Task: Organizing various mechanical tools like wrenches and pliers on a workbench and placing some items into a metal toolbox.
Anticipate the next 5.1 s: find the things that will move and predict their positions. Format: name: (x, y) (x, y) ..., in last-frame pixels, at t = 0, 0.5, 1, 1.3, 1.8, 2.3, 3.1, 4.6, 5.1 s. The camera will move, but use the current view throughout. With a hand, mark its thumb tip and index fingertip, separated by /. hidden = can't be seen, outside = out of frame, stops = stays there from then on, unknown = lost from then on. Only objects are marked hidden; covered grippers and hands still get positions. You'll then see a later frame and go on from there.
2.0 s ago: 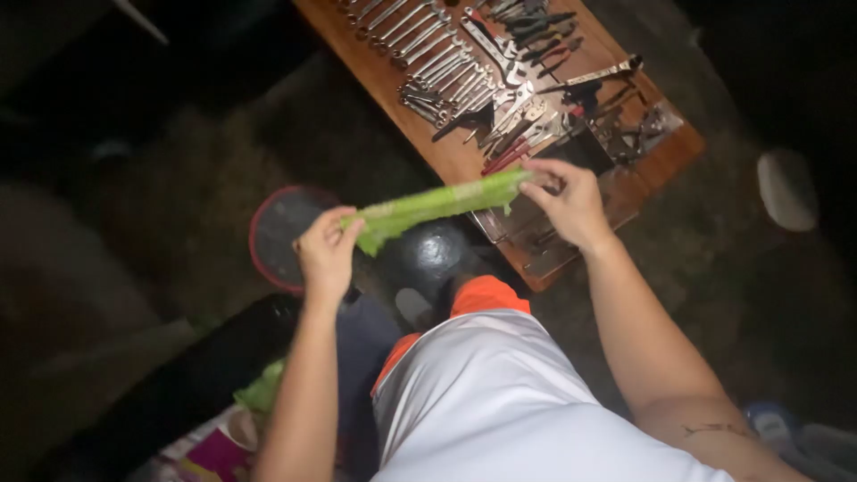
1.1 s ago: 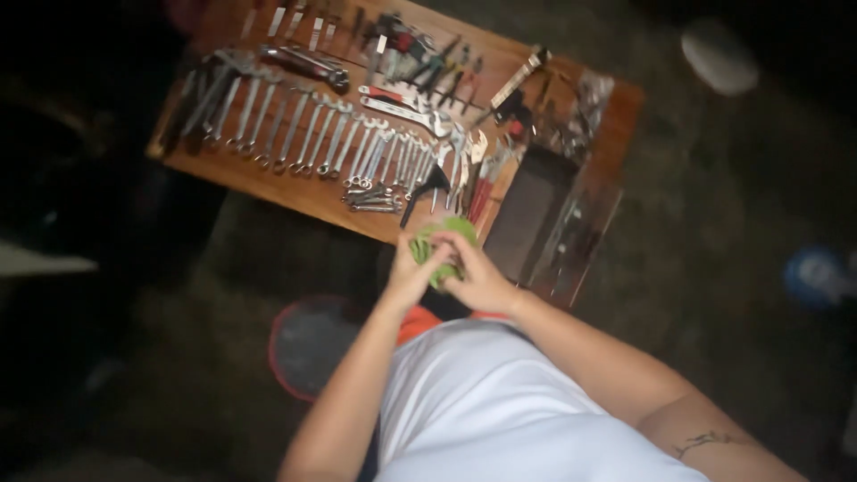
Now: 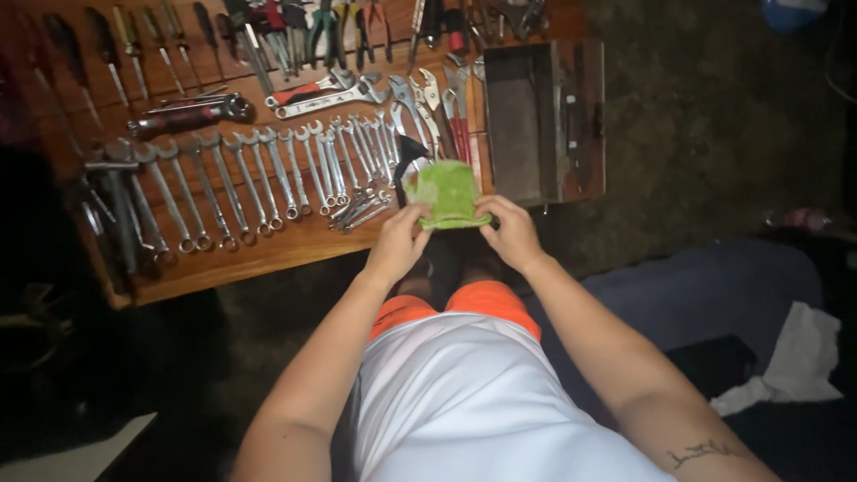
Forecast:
metal toolbox with clear hinged lid: (533, 125) (533, 125) (533, 125) (514, 130) (517, 128) (526, 127) (556, 101) (529, 113) (531, 115)
left hand: (428, 229)/(428, 211) (422, 256)/(424, 244) (467, 220)/(466, 208) (489, 205)/(484, 204) (495, 203)/(489, 196) (496, 210)/(488, 196) (604, 157)/(575, 148) (582, 164)/(558, 157) (586, 166)/(562, 157)
right hand: (484, 226)/(479, 213) (512, 242)/(512, 235) (593, 189)/(601, 180) (588, 180)/(593, 165) (594, 176)/(590, 162) (616, 168)/(612, 163) (588, 184)/(596, 172) (540, 158)/(539, 148) (549, 147)/(548, 142)

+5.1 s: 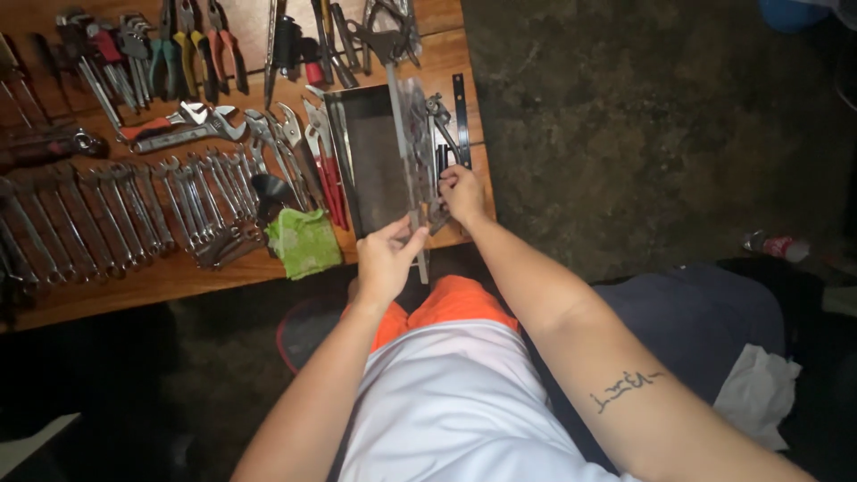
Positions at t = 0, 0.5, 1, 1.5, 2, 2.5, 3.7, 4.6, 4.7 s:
metal toolbox with clear hinged lid: (383, 163) (386, 159) (398, 167) (401, 165) (402, 166) (401, 165) (394, 163) stops
left hand: (424, 232)/(408, 216) (434, 233)/(416, 210) (357, 244)/(356, 222) (356, 246)/(354, 222) (355, 247)/(359, 223) (360, 245)/(357, 222) (200, 298)/(212, 293) (202, 278)/(210, 269) (212, 270)/(219, 263)
right hand: (440, 182)/(440, 177) (448, 207)/(439, 203) (504, 190)/(489, 192) (490, 184)/(486, 186) (490, 202)/(493, 177) (487, 204)/(501, 175) (305, 271)/(332, 286) (332, 260)/(335, 237) (341, 254)/(344, 233)

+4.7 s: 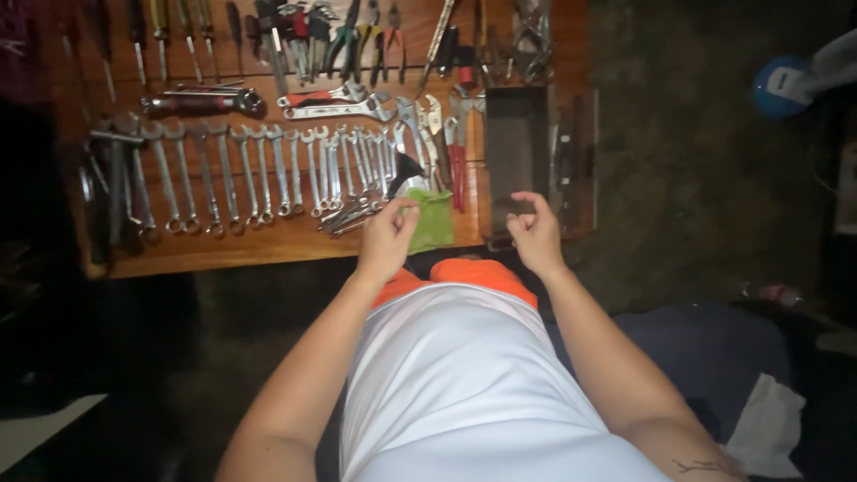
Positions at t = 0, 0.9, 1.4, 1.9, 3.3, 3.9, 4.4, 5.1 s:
long ratchet wrench with pointed handle: (439, 32) (439, 32) (439, 32) (439, 32) (447, 36) (446, 12) (475, 63) (529, 175)
left hand: (415, 211)/(416, 208) (489, 192)/(488, 171) (460, 194)/(463, 174) (425, 190)/(432, 175) (405, 121)/(406, 112) (396, 126)/(397, 115) (443, 114)/(442, 99) (492, 178)/(481, 158)
right hand: (510, 217)/(514, 199) (545, 174)/(541, 172) (504, 202)/(504, 197) (475, 218)/(489, 199) (444, 17)/(458, 26) outside/(457, 5) (479, 47)/(466, 47) (526, 163)/(527, 156)

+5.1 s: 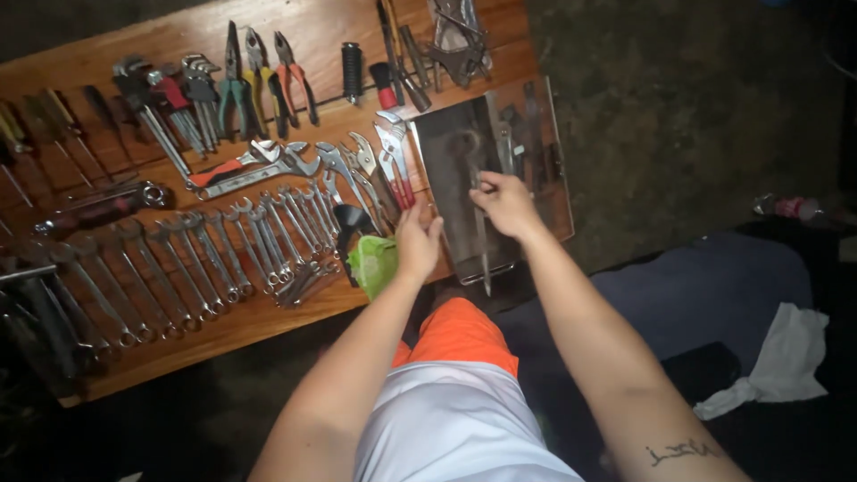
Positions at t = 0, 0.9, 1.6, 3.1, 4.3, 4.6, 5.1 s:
metal toolbox with clear hinged lid: (479, 185) (479, 185) (479, 185) (481, 184) (464, 189) stops
long ratchet wrench with pointed handle: (478, 208) (434, 179) (429, 170) (435, 178) stops
left hand: (437, 219)/(420, 199) (434, 214)/(424, 186) (433, 214)/(423, 186) (435, 212)/(424, 187) (486, 238)/(484, 229) stops
right hand: (472, 194)/(472, 181) (433, 177)/(433, 160) (430, 174)/(428, 153) (575, 216)/(577, 203) (509, 197)/(517, 188) (505, 193)/(507, 190) (502, 193)/(507, 187)

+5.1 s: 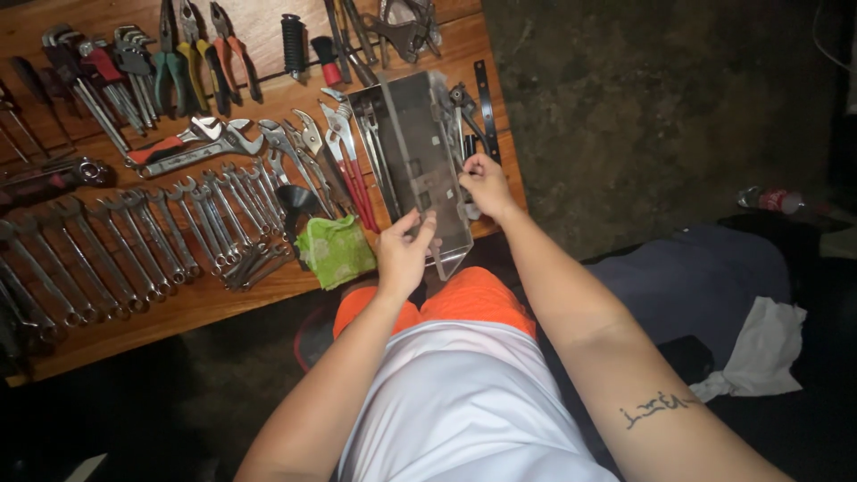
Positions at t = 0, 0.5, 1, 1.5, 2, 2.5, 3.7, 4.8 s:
metal toolbox with clear hinged lid: (415, 169) (416, 167) (413, 167) (414, 165) (417, 163) (430, 167) (433, 165) (423, 177)
left hand: (432, 219)/(431, 209) (435, 219)/(430, 205) (440, 219)/(430, 205) (447, 219)/(436, 204) (468, 211)/(451, 194) (406, 211)/(387, 192) (393, 214)/(388, 201) (355, 210)/(350, 194)
right hand: (460, 176)/(466, 170) (461, 179)/(463, 153) (464, 178)/(464, 153) (462, 182)/(460, 156) (477, 174)/(476, 157) (508, 204)/(507, 178) (503, 180)/(518, 159) (394, 109)/(393, 103)

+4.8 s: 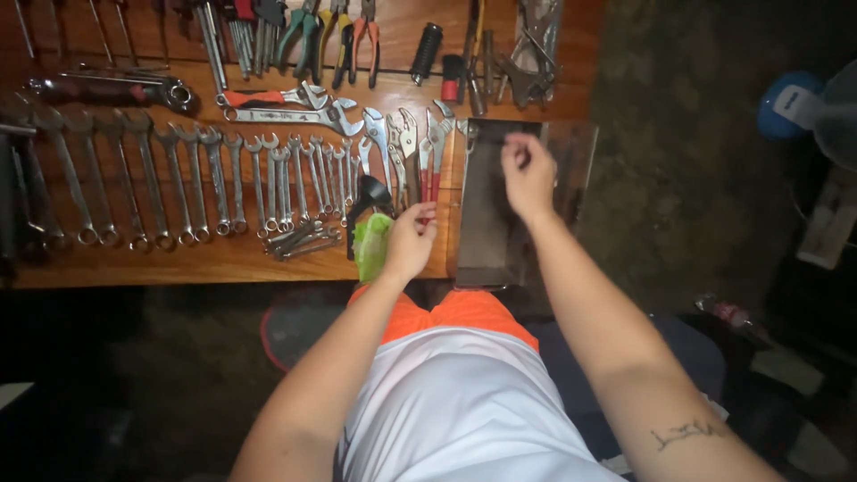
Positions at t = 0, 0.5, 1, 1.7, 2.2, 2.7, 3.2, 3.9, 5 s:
yellow T-handle socket wrench: (475, 54) (475, 54) (479, 37) (504, 29) (481, 69) (453, 139) (405, 193) (381, 209) (355, 242)
left hand: (433, 223)/(433, 206) (410, 208)/(411, 191) (398, 200)/(399, 183) (409, 207)/(410, 187) (423, 187)/(424, 165) (426, 184)/(421, 145) (422, 230)/(398, 170) (395, 252)/(345, 178) (318, 195)/(337, 178)
right hand: (509, 147)/(509, 141) (468, 93)/(480, 89) (468, 85)/(487, 92) outside/(524, 11) (518, 49)/(503, 66) (474, 120)/(450, 135) (436, 179)/(413, 185) (411, 187)/(383, 193) (372, 305)/(362, 303)

